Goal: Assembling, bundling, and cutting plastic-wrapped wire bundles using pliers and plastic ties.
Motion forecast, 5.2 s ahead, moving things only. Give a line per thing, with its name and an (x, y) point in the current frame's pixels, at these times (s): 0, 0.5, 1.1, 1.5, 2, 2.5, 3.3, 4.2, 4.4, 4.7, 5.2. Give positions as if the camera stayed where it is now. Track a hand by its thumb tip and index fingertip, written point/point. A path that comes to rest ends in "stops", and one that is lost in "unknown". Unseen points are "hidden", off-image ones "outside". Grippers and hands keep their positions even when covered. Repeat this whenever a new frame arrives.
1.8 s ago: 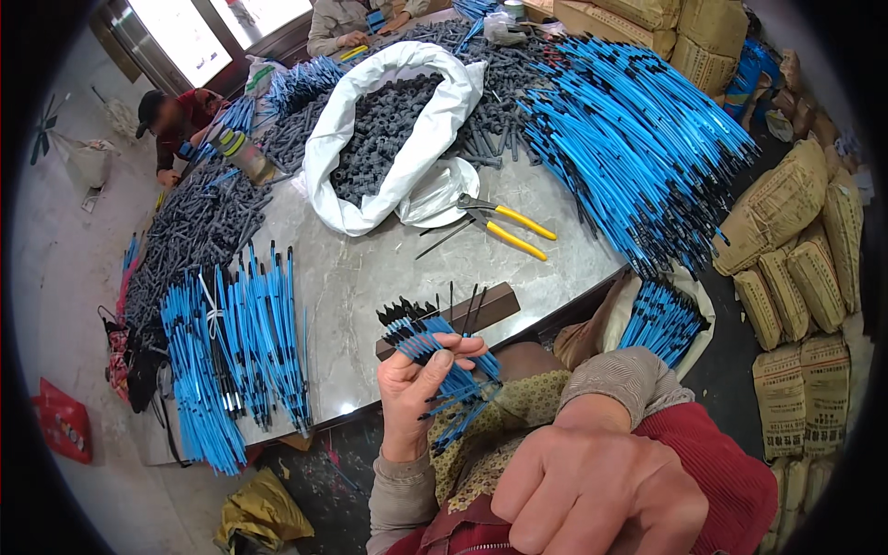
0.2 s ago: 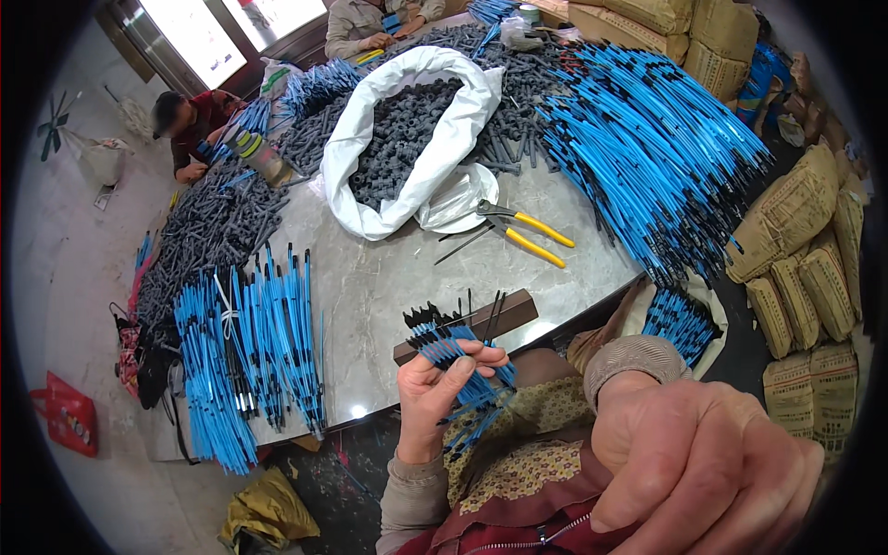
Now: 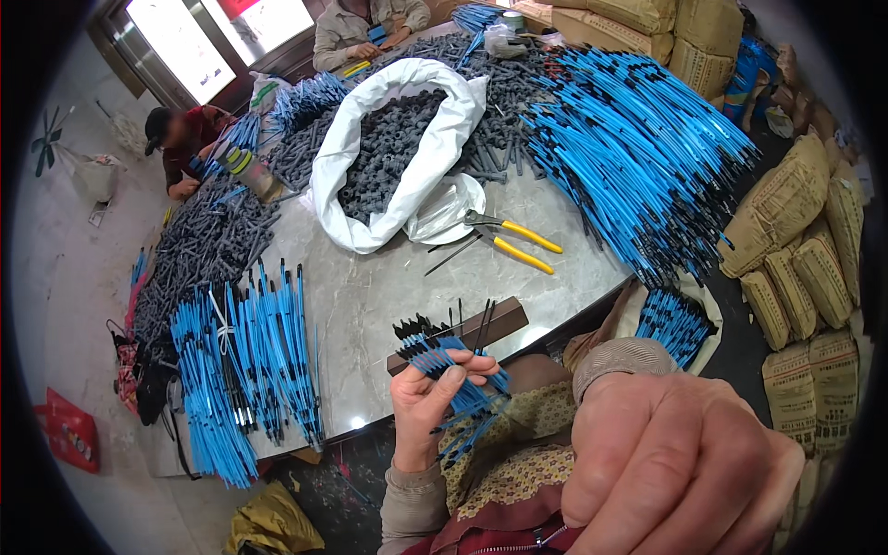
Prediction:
left hand: (462, 369)/(469, 352) (468, 366)/(475, 348) (470, 364)/(478, 346) (472, 362)/(479, 345) stops
right hand: outside outside (728, 486)/(711, 511) unknown

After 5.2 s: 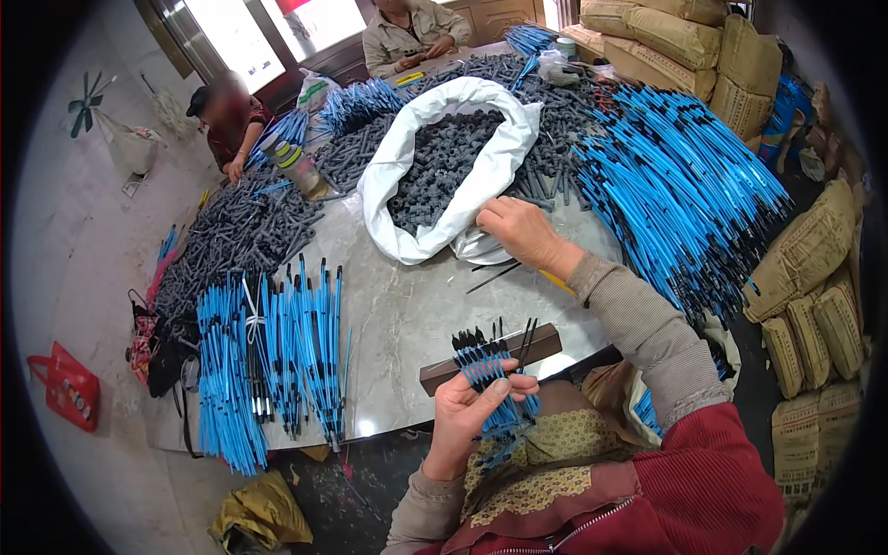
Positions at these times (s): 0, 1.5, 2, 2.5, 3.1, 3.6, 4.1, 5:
thin silver wire: hidden (481, 222) (537, 307) (545, 346) (536, 342) (532, 342) (526, 341) (505, 349)
right hand: (492, 227)/(488, 223) (495, 223)/(495, 216) (537, 315)/(531, 308) (547, 355)/(543, 350) (543, 351)/(545, 345) (542, 350)/(542, 344) (539, 348)/(538, 345) (529, 352)/(531, 346)

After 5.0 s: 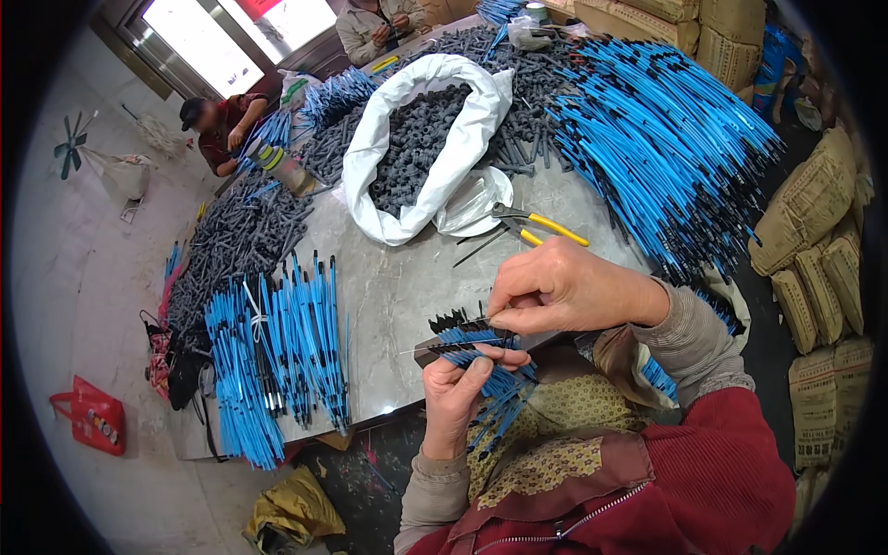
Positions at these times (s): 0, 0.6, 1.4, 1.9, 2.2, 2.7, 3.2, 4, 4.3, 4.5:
bundle of blue umbrella ribs with black tips: (484, 367) (485, 368) (491, 369) (492, 372) (492, 372) (494, 372) (495, 374) (502, 385) stops
thin silver wire: (480, 319) (475, 321) (476, 313) (473, 318) (474, 319) (474, 320) (468, 323) (472, 341) stops
right hand: (504, 320)/(508, 314) (501, 325)/(498, 318) (498, 314)/(470, 307) (490, 327)/(464, 313) (492, 330)/(468, 316) (484, 334)/(465, 320) (477, 335)/(457, 322) (489, 352)/(456, 339) (492, 357)/(465, 346) (486, 357)/(464, 348)

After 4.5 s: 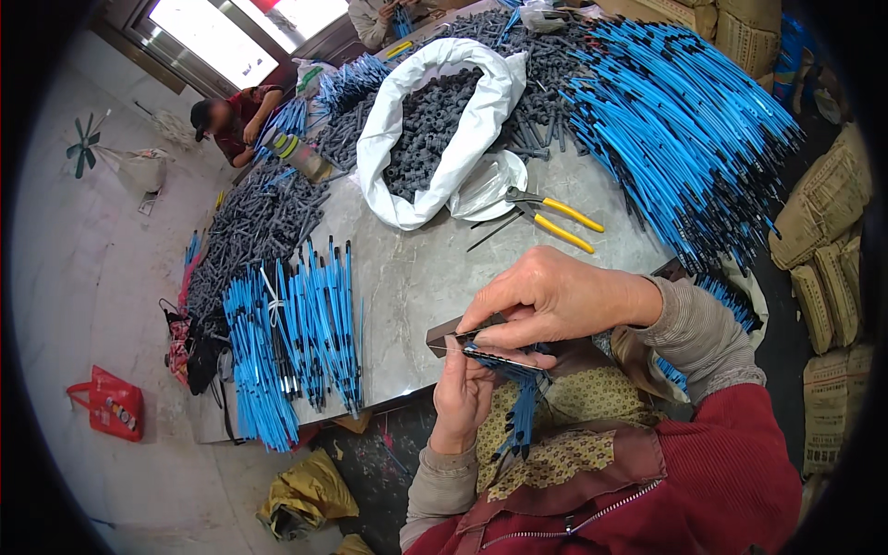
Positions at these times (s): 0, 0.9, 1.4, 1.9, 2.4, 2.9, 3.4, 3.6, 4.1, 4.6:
bundle of blue umbrella ribs with black tips: (513, 375) (506, 351) (501, 346) (500, 345) (497, 345) (494, 345) (502, 349) (499, 360) (494, 347) (499, 353)
thin silver wire: (484, 330) (476, 297) (468, 293) hidden hidden hidden hidden hidden hidden hidden
left hand: (442, 339)/(525, 345) (465, 346)/(499, 333) (450, 298)/(490, 286) (445, 298)/(515, 293) (442, 298)/(512, 298) (438, 300)/(513, 298) (445, 300)/(501, 288) (480, 320)/(495, 301) (477, 317)/(505, 302) (514, 337)/(511, 313)
right hand: (492, 344)/(471, 333) (479, 308)/(475, 301) (472, 301)/(467, 294) (465, 305)/(470, 276) (495, 283)/(501, 263) (506, 281)/(512, 275) (479, 325)/(490, 299) (461, 335)/(475, 314) (449, 316)/(471, 288) (442, 324)/(464, 298)

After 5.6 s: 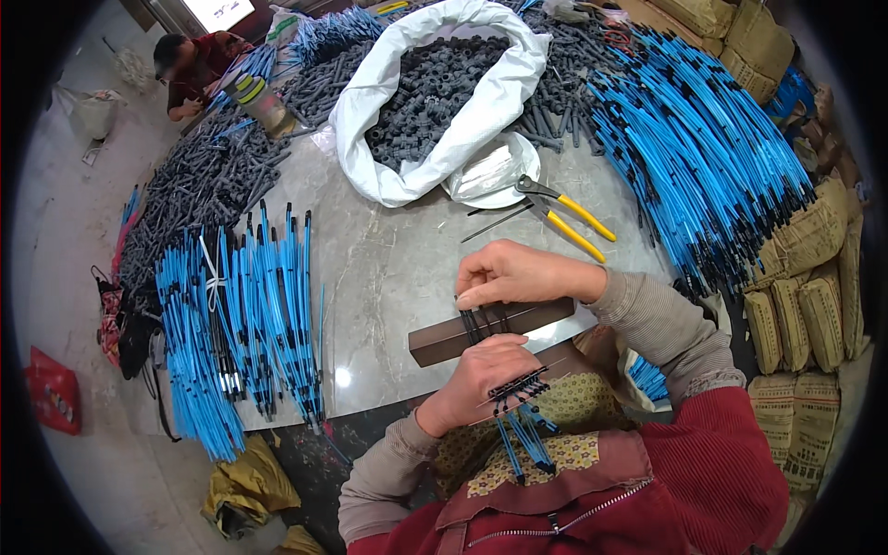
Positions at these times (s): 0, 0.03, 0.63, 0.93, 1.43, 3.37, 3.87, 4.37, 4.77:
thin silver wire: hidden hidden hidden hidden (483, 173) (503, 301) (499, 302) (502, 309) (504, 314)
right hand: (466, 300)/(475, 296) (462, 303)/(471, 298) (471, 306)/(477, 310) (464, 310)/(467, 312) (492, 169)/(497, 167) (520, 300)/(517, 295) (514, 300)/(512, 294) (502, 298)/(489, 292) (483, 303)/(481, 299)

